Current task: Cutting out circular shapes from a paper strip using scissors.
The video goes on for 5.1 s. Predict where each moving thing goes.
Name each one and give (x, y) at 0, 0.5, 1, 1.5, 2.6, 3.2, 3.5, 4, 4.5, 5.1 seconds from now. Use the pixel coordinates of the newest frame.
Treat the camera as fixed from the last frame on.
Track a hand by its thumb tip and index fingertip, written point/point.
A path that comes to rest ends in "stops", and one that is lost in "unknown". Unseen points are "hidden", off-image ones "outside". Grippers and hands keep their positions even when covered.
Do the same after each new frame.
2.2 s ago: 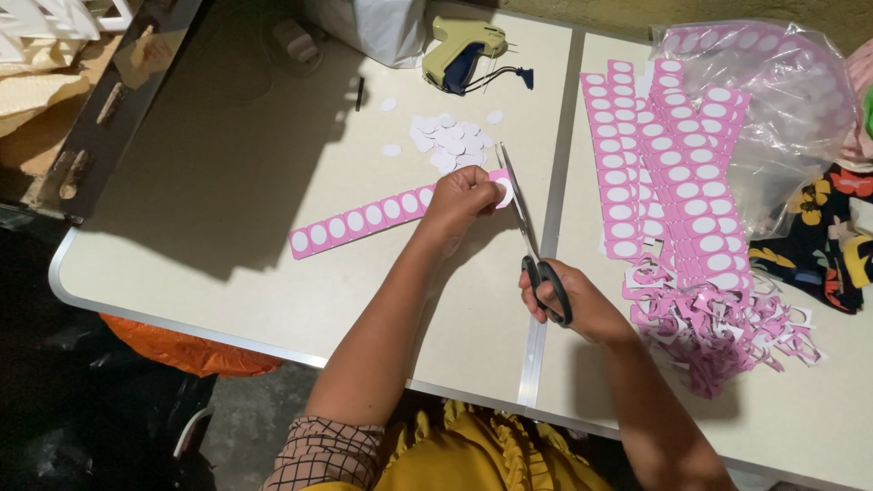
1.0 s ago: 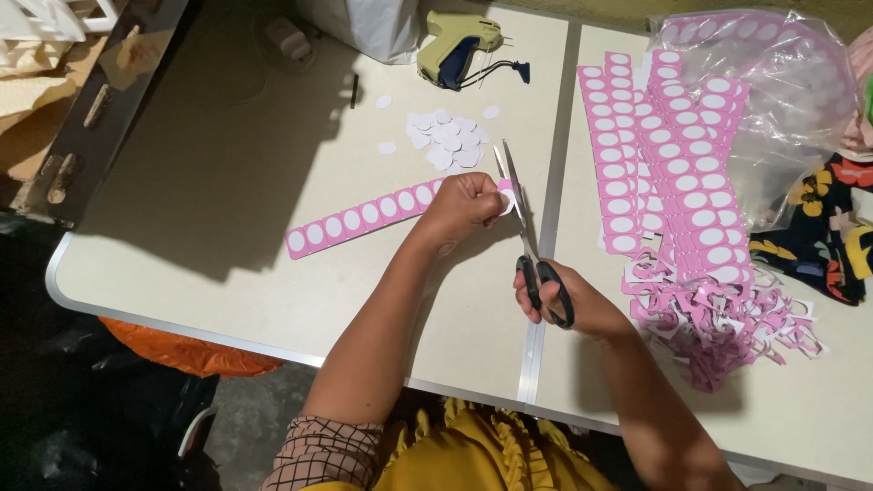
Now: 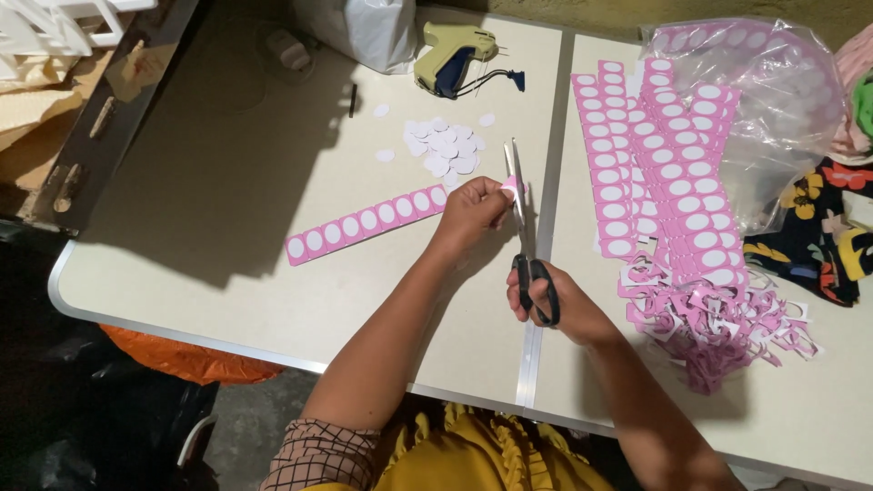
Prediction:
white paper oval with pink edging: (510, 191) (509, 199) (508, 200) (504, 202) (506, 201) (498, 204) (494, 206) (510, 189) (507, 196) (509, 197)
left hand: (512, 196)/(507, 200) (505, 208)/(499, 209) (504, 207)/(496, 212) (498, 210)/(490, 211) (507, 211)/(493, 215) (498, 215)/(483, 217) (494, 218)/(480, 218) (513, 193)/(507, 200) (501, 208)/(496, 212) (506, 210)/(502, 212)
right hand: (537, 275)/(508, 282) (547, 283)/(515, 285) (548, 281)/(519, 288) (545, 288)/(522, 290) (553, 285)/(514, 286) (551, 288)/(522, 292) (549, 294)/(523, 296) (534, 271)/(510, 280) (549, 282)/(510, 287) (554, 285)/(514, 284)

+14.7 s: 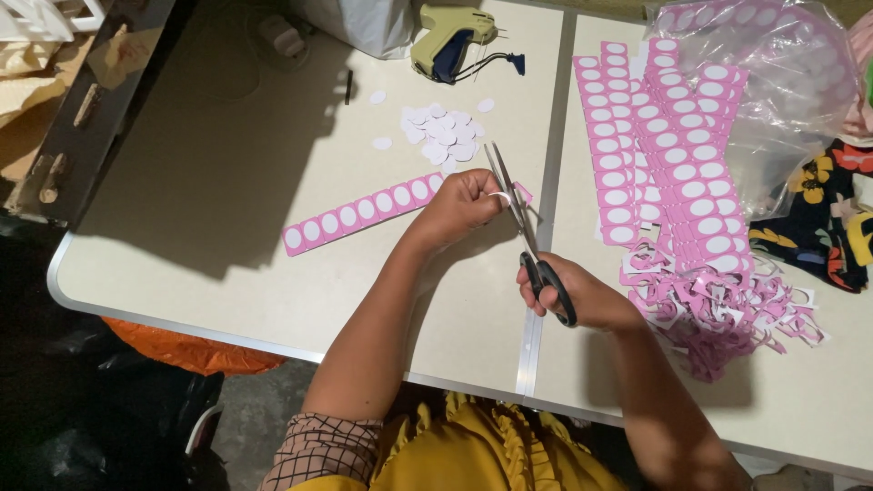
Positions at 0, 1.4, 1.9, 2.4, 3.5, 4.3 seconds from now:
black-handled scissors: (525, 237) (535, 219) (551, 214) (548, 208) (549, 220) (523, 242)
pink paper strip with white ovals: (364, 210) (364, 210) (364, 210) (364, 210) (374, 222) (429, 206)
left hand: (505, 205)/(495, 207) (498, 186)/(498, 194) (440, 160)/(423, 136) (498, 206)/(485, 195) (420, 223)/(398, 185) (482, 187)/(464, 156)
right hand: (547, 292)/(523, 286) (539, 256)/(522, 262) (553, 236)/(531, 256) (554, 226)/(530, 251) (551, 232)/(533, 259) (530, 268)/(514, 284)

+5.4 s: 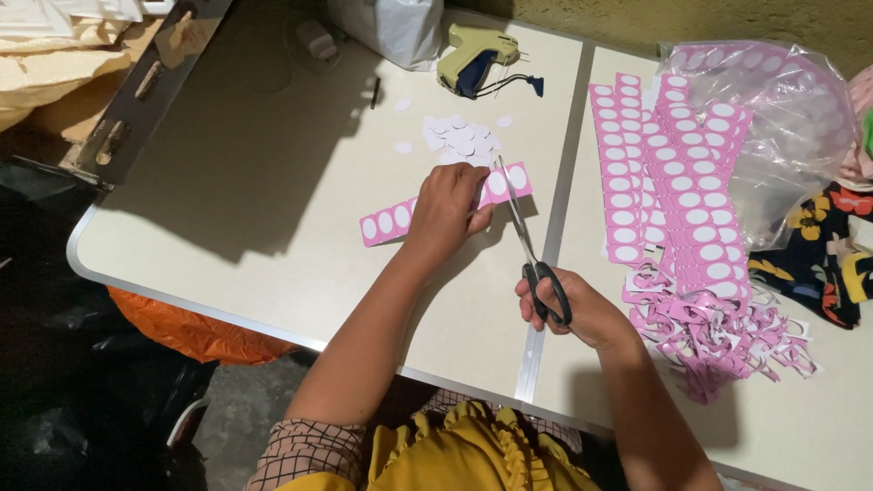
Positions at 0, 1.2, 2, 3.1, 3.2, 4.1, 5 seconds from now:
black-handled scissors: (528, 247) (528, 246) (528, 246) (553, 229) (553, 228) (545, 231) (541, 239)
pink paper strip with white ovals: (446, 203) (445, 204) (441, 205) (372, 188) stops
left hand: (496, 204)/(485, 170) (495, 202)/(482, 170) (493, 200)/(480, 169) (510, 203)/(517, 188) (510, 202)/(515, 188) (510, 173)/(510, 178) (529, 189)/(519, 192)
right hand: (543, 272)/(524, 292) (541, 273)/(528, 291) (526, 271)/(533, 295) (544, 248)/(537, 268) (543, 249)/(537, 269) (538, 259)/(527, 271) (553, 272)/(519, 274)

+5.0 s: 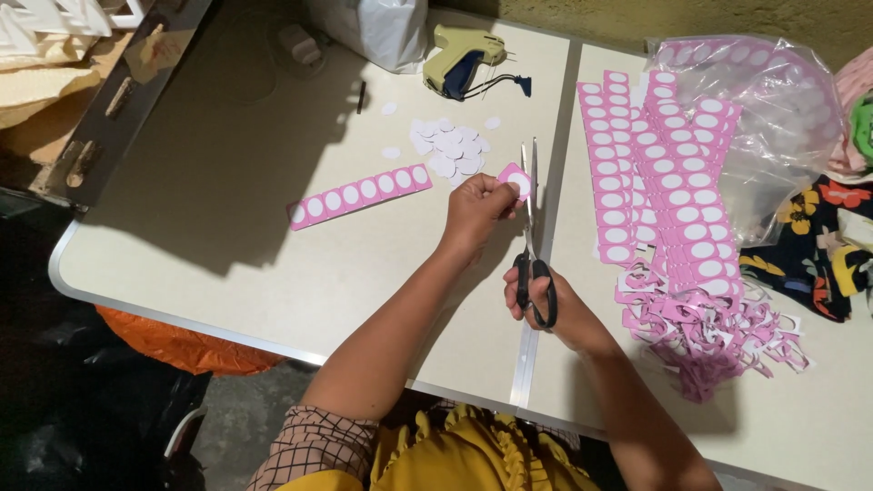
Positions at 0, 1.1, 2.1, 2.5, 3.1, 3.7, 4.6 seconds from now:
left hand: (515, 189)/(506, 193) (515, 186)/(505, 192) (516, 198)/(508, 199) (518, 201)/(508, 202) (508, 198)/(498, 198) (499, 199)/(489, 197) (519, 197)/(508, 204)
right hand: (541, 272)/(509, 275) (538, 273)/(513, 278) (557, 284)/(513, 278) (555, 281)/(514, 275) (548, 282)/(513, 280) (542, 287)/(514, 284) (548, 283)/(511, 279)

